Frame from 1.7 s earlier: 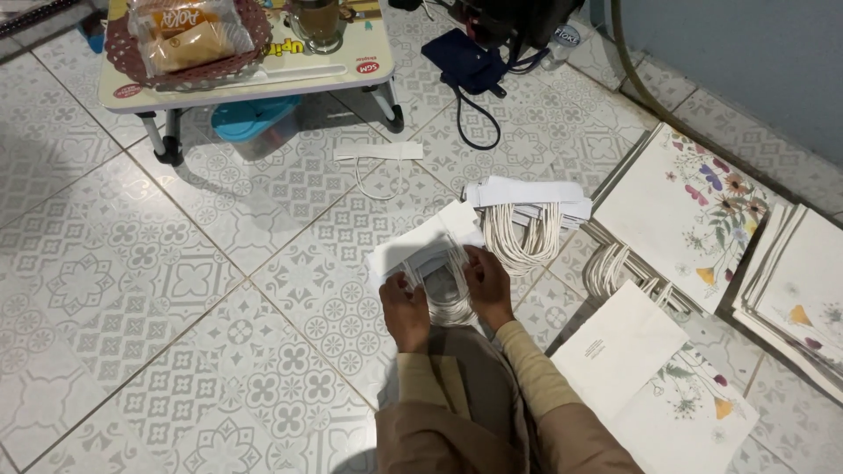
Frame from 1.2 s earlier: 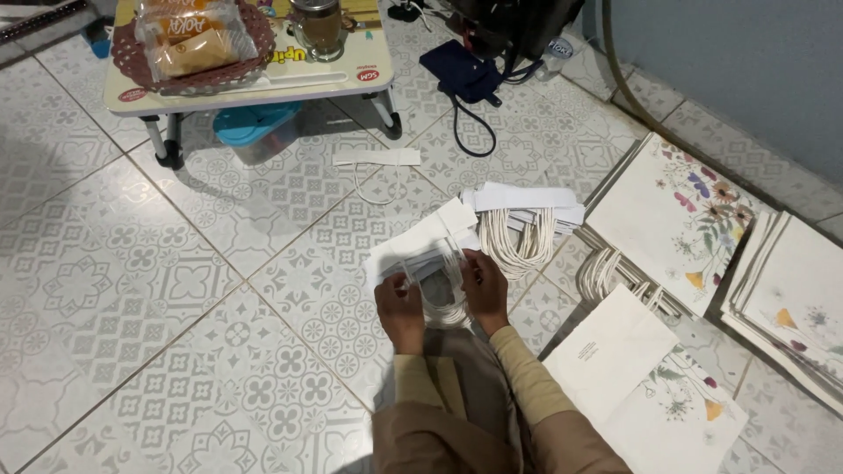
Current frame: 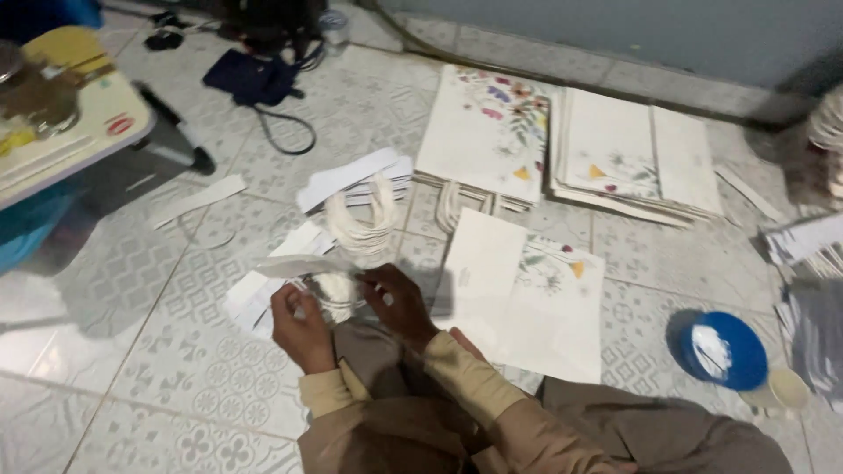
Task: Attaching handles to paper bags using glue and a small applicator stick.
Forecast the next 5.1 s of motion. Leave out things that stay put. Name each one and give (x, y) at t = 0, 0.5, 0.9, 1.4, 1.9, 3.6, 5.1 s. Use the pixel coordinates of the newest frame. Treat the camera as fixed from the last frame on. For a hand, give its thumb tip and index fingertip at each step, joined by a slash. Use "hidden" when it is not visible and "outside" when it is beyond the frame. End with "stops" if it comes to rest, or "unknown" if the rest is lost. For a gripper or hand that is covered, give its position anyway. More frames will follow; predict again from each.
white paper strip with cord handle: (311, 270) (515, 269) (539, 304) (552, 309) (549, 308) (521, 346) (513, 342)
blue-tipped glue applicator stick: (711, 358) (711, 358) (711, 358) (717, 358) (714, 357) (610, 358) (575, 361)
left hand: (306, 293)/(296, 285) (494, 293)/(481, 276) (524, 309)/(524, 299) (536, 309)/(531, 299) (532, 308)/(530, 298) (568, 359)/(577, 359) (561, 363)/(572, 350)
right hand: (362, 283)/(358, 273) (520, 325)/(524, 312) (680, 350)/(670, 338) (722, 364)/(717, 366) (720, 365)/(718, 363) (621, 379)/(615, 366) (581, 380)/(581, 363)

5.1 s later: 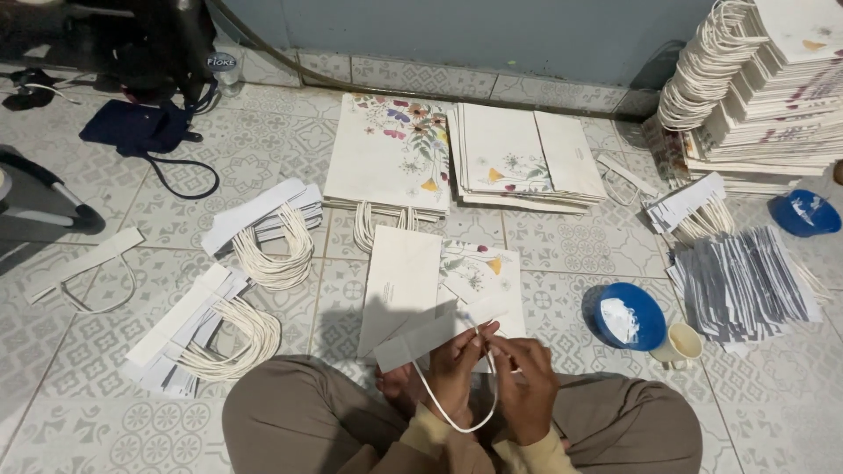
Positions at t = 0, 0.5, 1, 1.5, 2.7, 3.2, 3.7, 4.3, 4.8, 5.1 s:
blue-tipped glue applicator stick: (483, 336) (462, 346) (482, 336) (513, 318) (516, 316) (466, 340) (466, 338) (462, 340) (470, 332) (480, 327)
right hand: (493, 352)/(490, 336) (475, 361)/(470, 345) (494, 356)/(491, 339) (521, 342)/(520, 328) (519, 335)/(519, 324) (480, 359)/(476, 341) (482, 362)/(474, 341) (479, 361)/(472, 341) (485, 355)/(479, 337) (494, 350)/(489, 333)

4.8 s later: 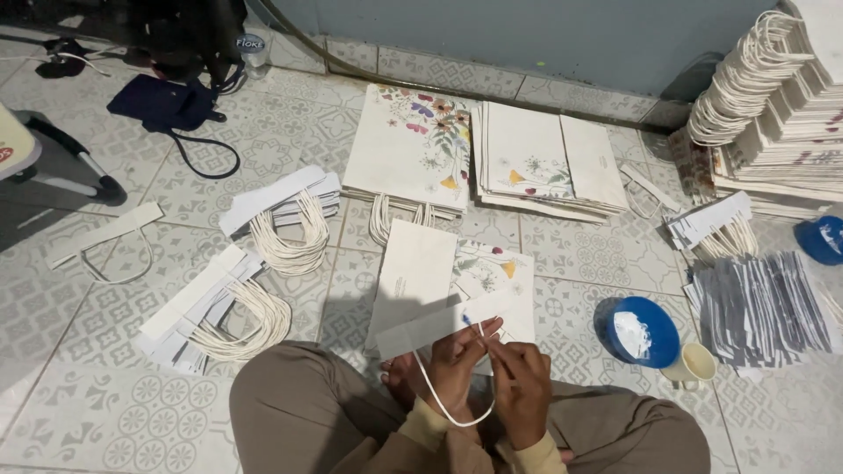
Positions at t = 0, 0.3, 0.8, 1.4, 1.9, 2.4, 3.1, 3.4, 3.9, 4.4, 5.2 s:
white paper strip with cord handle: (441, 325) (438, 322) (437, 324) (442, 321) (441, 320) (441, 322) (443, 323) (439, 321) (480, 298) (467, 306) (470, 302)
blue-tipped glue applicator stick: (481, 334) (492, 330) (461, 342) (487, 332) (506, 326) (462, 342) (461, 342) (519, 329) (535, 317) (650, 324) (641, 345)
left hand: (486, 344)/(494, 323) (483, 341)/(491, 324) (482, 344)/(490, 323) (486, 345)/(493, 328) (485, 344)/(492, 322) (485, 347)/(494, 325) (485, 345)/(496, 324) (484, 341)/(490, 317) (470, 371)/(468, 329) (448, 339)/(462, 329) (455, 331)/(469, 319)
right hand: (494, 359)/(490, 340) (504, 354)/(500, 337) (482, 362)/(477, 343) (508, 356)/(500, 335) (518, 350)/(516, 333) (482, 366)/(476, 344) (485, 363)/(477, 343) (517, 349)/(509, 350) (537, 340)/(533, 340) (653, 334)/(650, 327) (652, 356)/(648, 350)

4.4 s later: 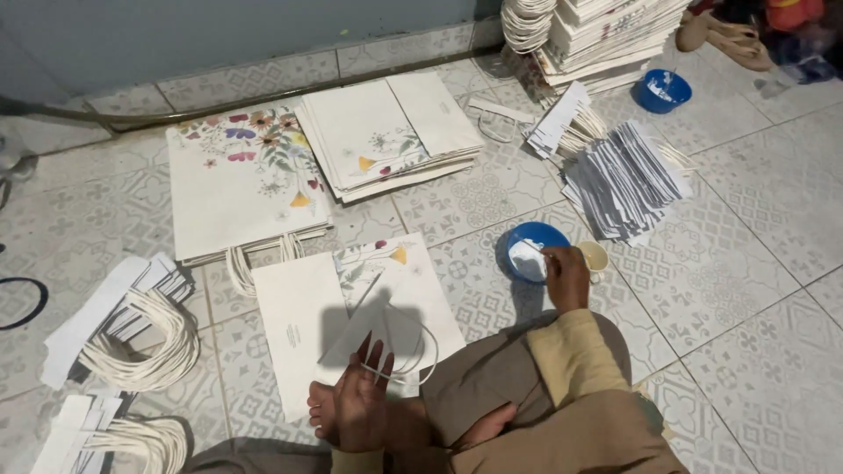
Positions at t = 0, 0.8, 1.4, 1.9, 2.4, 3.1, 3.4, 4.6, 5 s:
white paper strip with cord handle: (365, 324) (364, 320) (353, 335) (367, 320) (371, 320) (370, 321) (373, 324) (374, 326) (378, 315)
blue-tipped glue applicator stick: (540, 252) (548, 266) (479, 294) (389, 329) (391, 328) (391, 324) (386, 340) (405, 322) (361, 378)
left hand: (358, 368)/(371, 347) (358, 360)/(371, 336) (363, 408)/(359, 364) (365, 368)/(379, 342) (366, 368)/(380, 344) (367, 370)/(377, 390) (369, 373)/(384, 344) stops
right hand: (546, 260)/(541, 255) (560, 272)/(555, 268) (496, 309)/(489, 301) (411, 344)/(402, 333) (412, 347)/(404, 335) (416, 347)/(407, 333) (408, 356)/(397, 343) (428, 343)/(417, 330) (393, 390)/(373, 378)

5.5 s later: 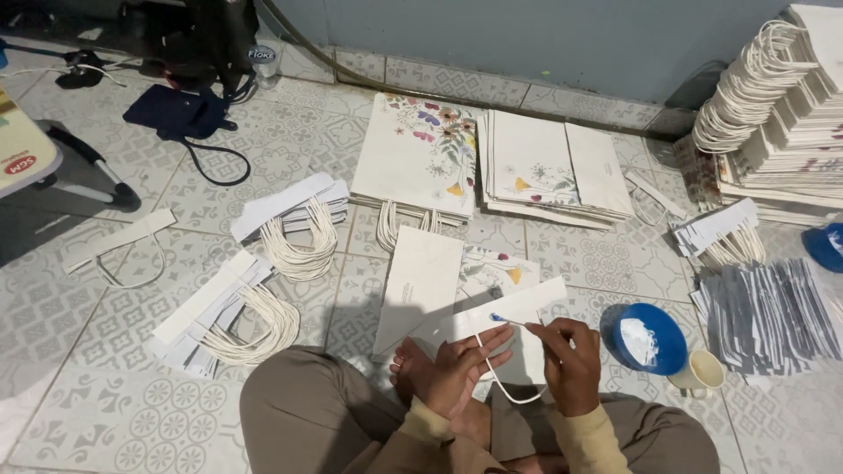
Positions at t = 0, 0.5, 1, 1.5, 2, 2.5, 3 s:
blue-tipped glue applicator stick: (515, 324) (516, 322) (490, 337) (542, 318) (499, 325) (485, 329) (500, 324)
right hand: (542, 342)/(530, 325) (544, 337)/(533, 325) (516, 349)/(503, 336) (569, 333)/(558, 318) (535, 345)/(521, 327) (513, 356)/(503, 332) (519, 352)/(512, 331)

